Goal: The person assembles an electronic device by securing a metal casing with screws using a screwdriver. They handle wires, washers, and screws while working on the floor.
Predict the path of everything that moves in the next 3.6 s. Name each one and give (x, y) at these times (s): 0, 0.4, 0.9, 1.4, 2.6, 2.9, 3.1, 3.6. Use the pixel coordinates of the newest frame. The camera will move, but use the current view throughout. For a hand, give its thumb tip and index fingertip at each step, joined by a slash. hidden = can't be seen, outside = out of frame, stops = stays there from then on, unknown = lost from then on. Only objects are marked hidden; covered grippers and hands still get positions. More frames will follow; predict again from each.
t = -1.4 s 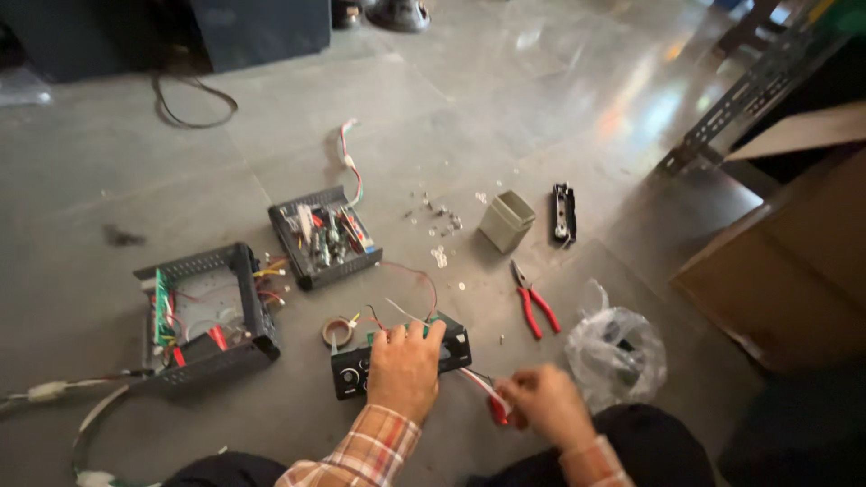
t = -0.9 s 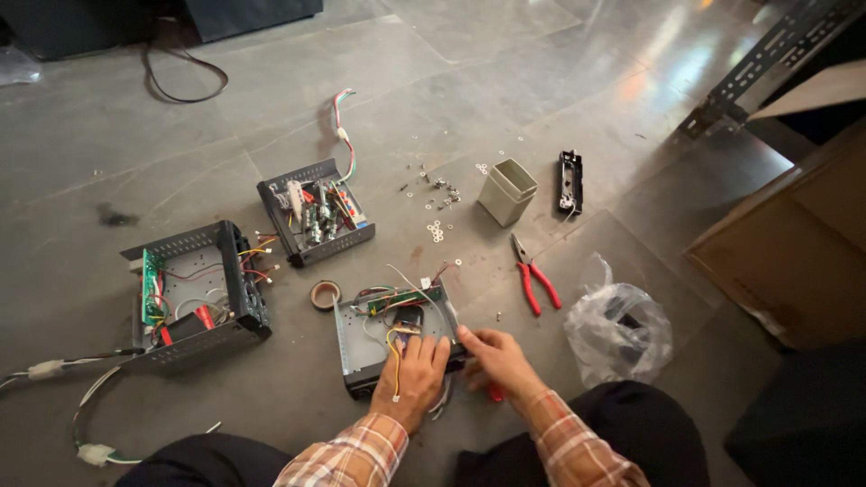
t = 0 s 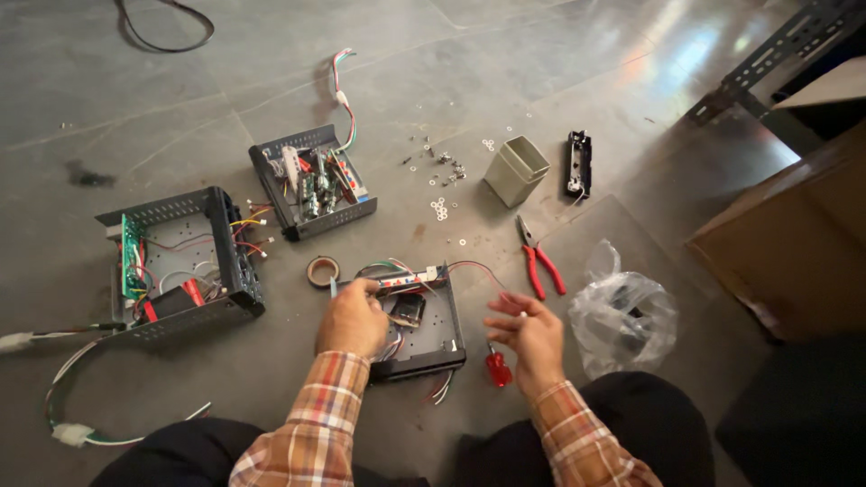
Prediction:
thin red and black wire: (484, 269) (469, 266) (471, 275) (458, 276) (432, 260) (425, 284) (421, 299) hidden
left hand: (375, 300)/(374, 288) (336, 276)/(332, 266) (433, 304)/(430, 285) (451, 305)/(447, 297) (457, 296)/(453, 291) (449, 296)/(439, 287) (436, 298)/(444, 294) (432, 301)/(428, 297)
right hand: (513, 319)/(504, 296) (540, 288)/(519, 293) (503, 298)/(498, 300) (497, 302)/(494, 294) (454, 250)/(448, 232) (415, 289)/(405, 268) (448, 321)/(445, 296) (419, 322)/(423, 305)

